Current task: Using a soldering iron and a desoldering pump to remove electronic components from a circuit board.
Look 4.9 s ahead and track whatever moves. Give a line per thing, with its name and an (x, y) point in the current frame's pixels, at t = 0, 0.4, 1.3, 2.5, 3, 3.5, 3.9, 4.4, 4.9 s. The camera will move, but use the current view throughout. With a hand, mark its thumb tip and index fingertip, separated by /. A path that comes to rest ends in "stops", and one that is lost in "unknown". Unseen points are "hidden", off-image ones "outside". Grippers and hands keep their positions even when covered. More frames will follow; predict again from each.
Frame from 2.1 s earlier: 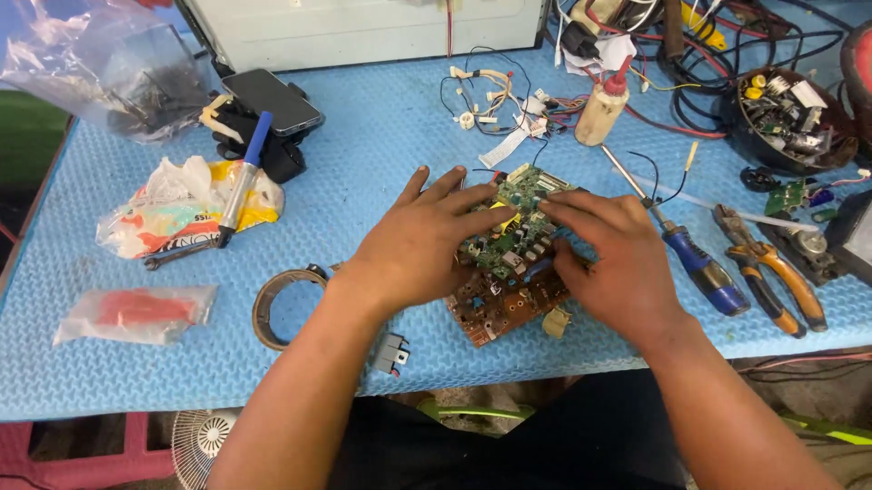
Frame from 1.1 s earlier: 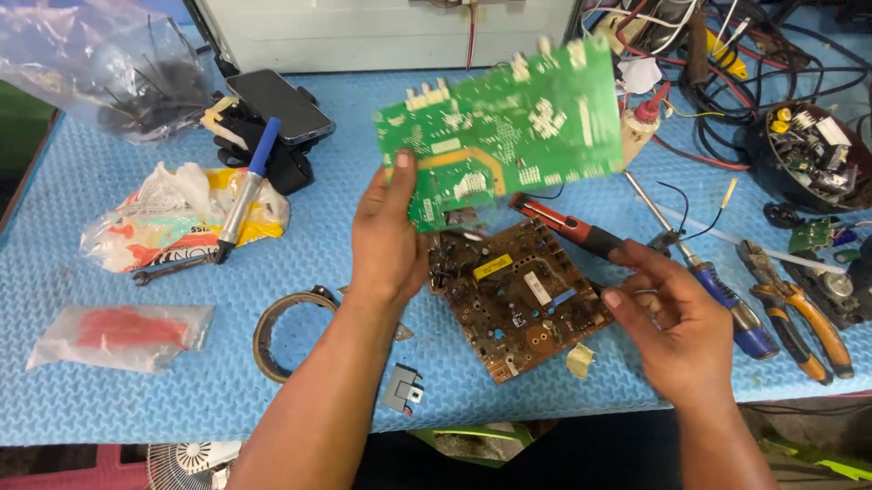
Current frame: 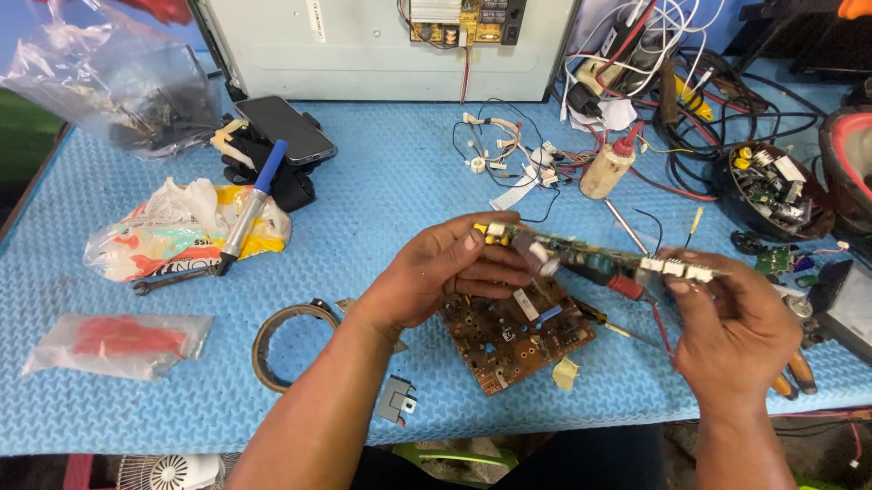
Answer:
green circuit board: (593, 257) (559, 277) (535, 297) (550, 308) (527, 263) (541, 267) (542, 279) (543, 281) (542, 289)
left hand: (482, 241)/(506, 226) (503, 260)/(514, 245) (507, 287)/(527, 256) (499, 266)/(524, 233) (481, 240)/(491, 199) (490, 255)/(498, 206) (496, 260)/(505, 212) (495, 260)/(509, 211) (497, 259)/(513, 221)
right hand: (677, 276)/(691, 273) (637, 284)/(645, 284) (566, 249)/(566, 212) (595, 291)/(601, 232) (610, 288)/(600, 243) (618, 298)/(614, 261) (606, 298)/(621, 249) (589, 302)/(589, 254) (585, 312)/(579, 259)

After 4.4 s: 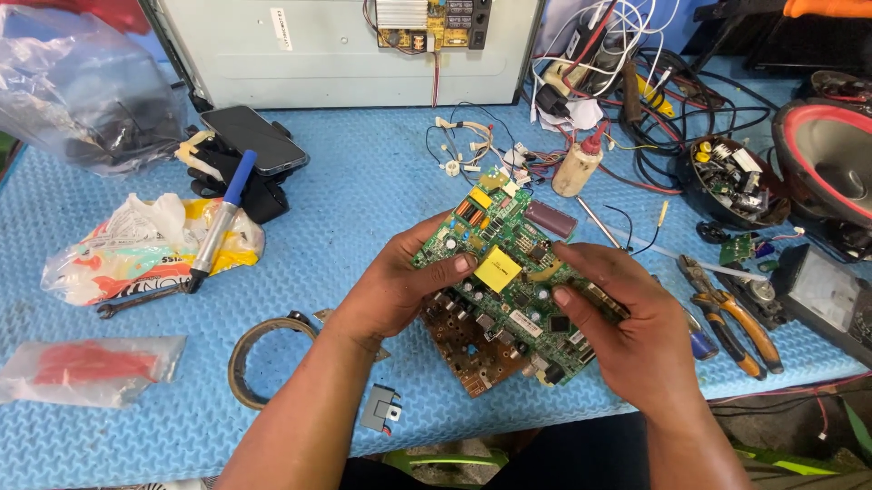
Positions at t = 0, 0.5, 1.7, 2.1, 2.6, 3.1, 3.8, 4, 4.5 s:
green circuit board: (516, 279) (516, 287) (526, 251) (519, 256) (514, 258) (511, 256) (518, 255) (524, 256) (524, 263)
left hand: (469, 261)/(481, 212) (471, 260)/(486, 222) (450, 233)/(463, 200) (454, 264)/(463, 211) (456, 266)/(459, 209) (464, 267)/(454, 204) (468, 281)/(460, 198) (459, 274)/(462, 200) (451, 232)/(468, 207)
right hand: (562, 297)/(560, 251) (560, 307)/(552, 255) (590, 294)/(598, 265) (585, 307)/(589, 270) (587, 309)/(589, 269) (581, 303)/(601, 245) (584, 301)/(590, 256) (585, 305)/(604, 286) (587, 309)/(596, 285)

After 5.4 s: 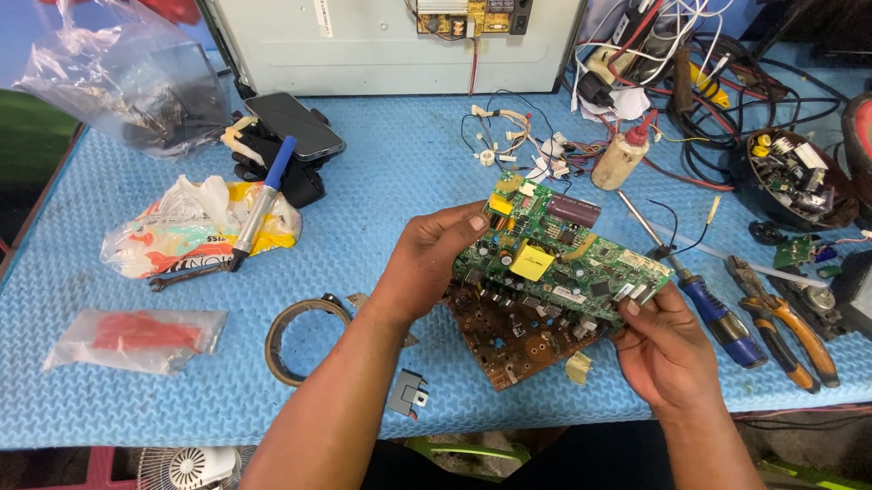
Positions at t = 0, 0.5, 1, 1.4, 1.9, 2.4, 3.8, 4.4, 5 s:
green circuit board: (560, 261) (563, 265) (565, 261) (547, 245) (501, 199) (440, 188) (515, 215) (523, 217) (535, 224)
small amber-handled screwdriver: hidden hidden hidden hidden hidden hidden (747, 306) (653, 282) (617, 273)
left hand: (483, 220)/(504, 208) (482, 227)/(502, 209) (501, 239)/(511, 205) (515, 250)/(496, 169) (478, 218)/(469, 200) (421, 178)/(411, 185) (495, 235)/(476, 200) (502, 239)/(503, 200) (510, 254)/(512, 229)
right hand: (628, 313)/(655, 313) (630, 316)/(638, 285) (626, 312)/(640, 287) (609, 306)/(616, 273) (602, 316)/(621, 270) (606, 348)/(612, 311) (692, 310)/(658, 289) (585, 314)/(585, 299) (559, 304)/(574, 297)

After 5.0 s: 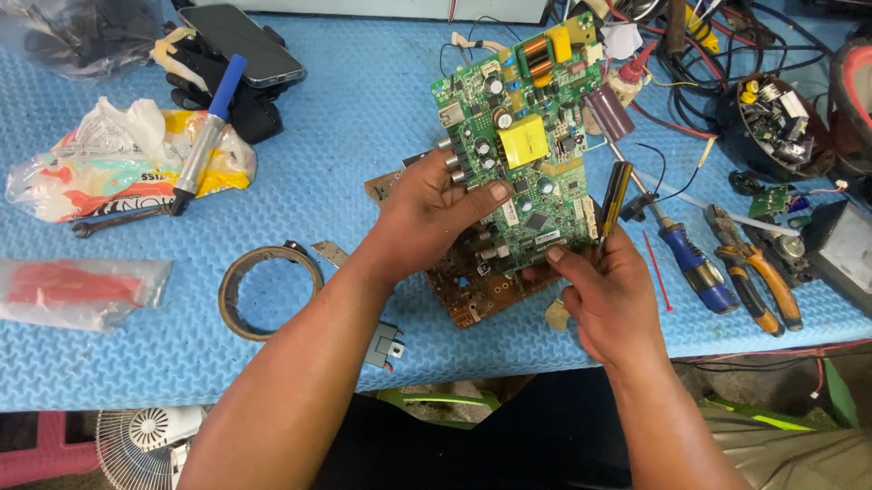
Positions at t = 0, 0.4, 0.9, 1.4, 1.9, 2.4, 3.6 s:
green circuit board: (526, 159) (513, 151) (520, 160) (528, 159) (504, 206) (507, 200) (392, 96)
small amber-handled screwdriver: (609, 215) (618, 209) (631, 209) (651, 220) (580, 316) (573, 351) (616, 259)
left hand: (499, 191)/(501, 164) (498, 169)/(492, 121) (475, 167)/(471, 124) (482, 168)/(480, 111) (453, 151)/(466, 145) (445, 138)/(481, 130) (348, 100)/(299, 70)
right hand: (546, 248)/(562, 241) (564, 256)/(575, 240) (582, 258)/(586, 239) (591, 260)/(608, 240) (570, 286)/(578, 277) (549, 328)/(558, 295) (595, 276)/(599, 241)

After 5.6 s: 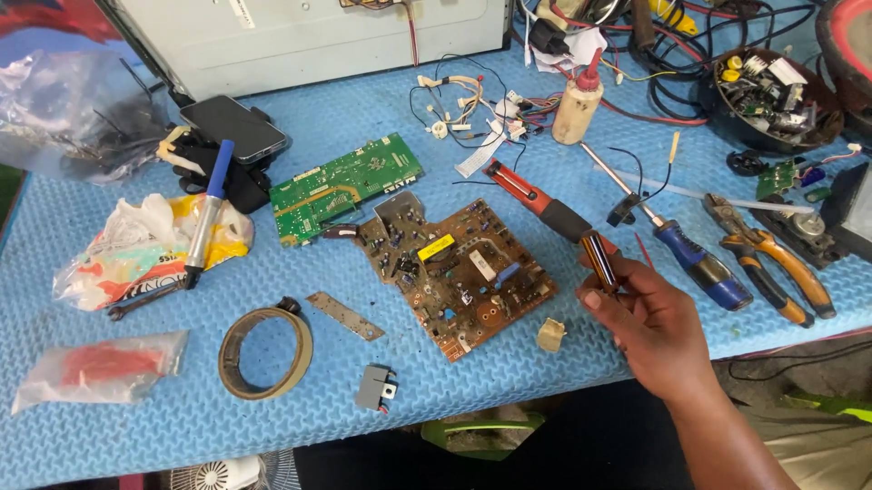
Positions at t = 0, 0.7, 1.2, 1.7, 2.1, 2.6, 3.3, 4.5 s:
brown circuit board: (461, 272) (461, 272) (474, 276) (476, 274) (466, 277) (501, 285) (476, 290) (449, 294)
small amber-handled screwdriver: (604, 272) (631, 260) (625, 266) (631, 265) (630, 263) (632, 261) (613, 260) (680, 361)
right hand: (590, 294)/(585, 265) (617, 289)/(611, 264) (617, 291)/(605, 258) (620, 292)/(610, 257) (620, 290)/(606, 259) (596, 300)/(604, 239) (590, 296)/(590, 242) (688, 371)/(703, 345)

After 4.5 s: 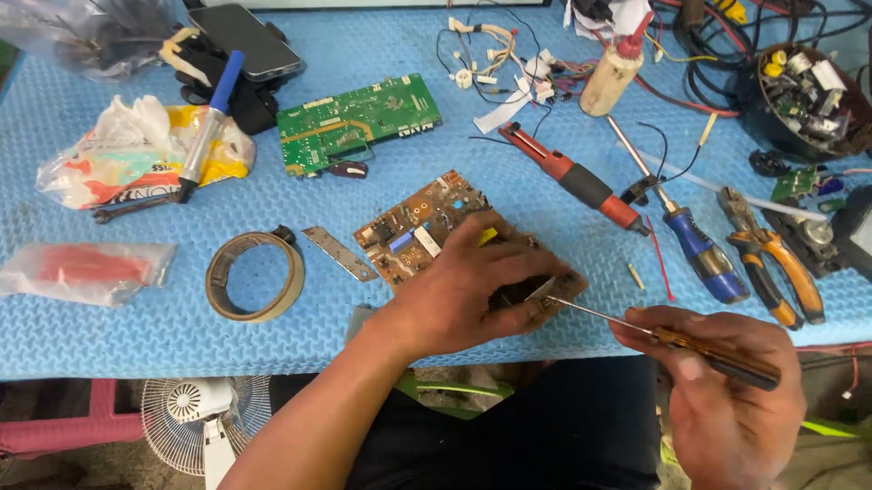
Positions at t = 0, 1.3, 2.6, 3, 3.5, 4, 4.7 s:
small amber-handled screwdriver: (674, 340) (657, 359) (610, 390) (618, 385) (611, 341) (603, 202) (563, 199)
right hand: (681, 350)/(700, 328) (673, 376)/(666, 355) (618, 398)/(579, 365) (610, 387)/(576, 355) (627, 361)/(598, 331) (598, 218)/(600, 197) (693, 270)/(719, 242)

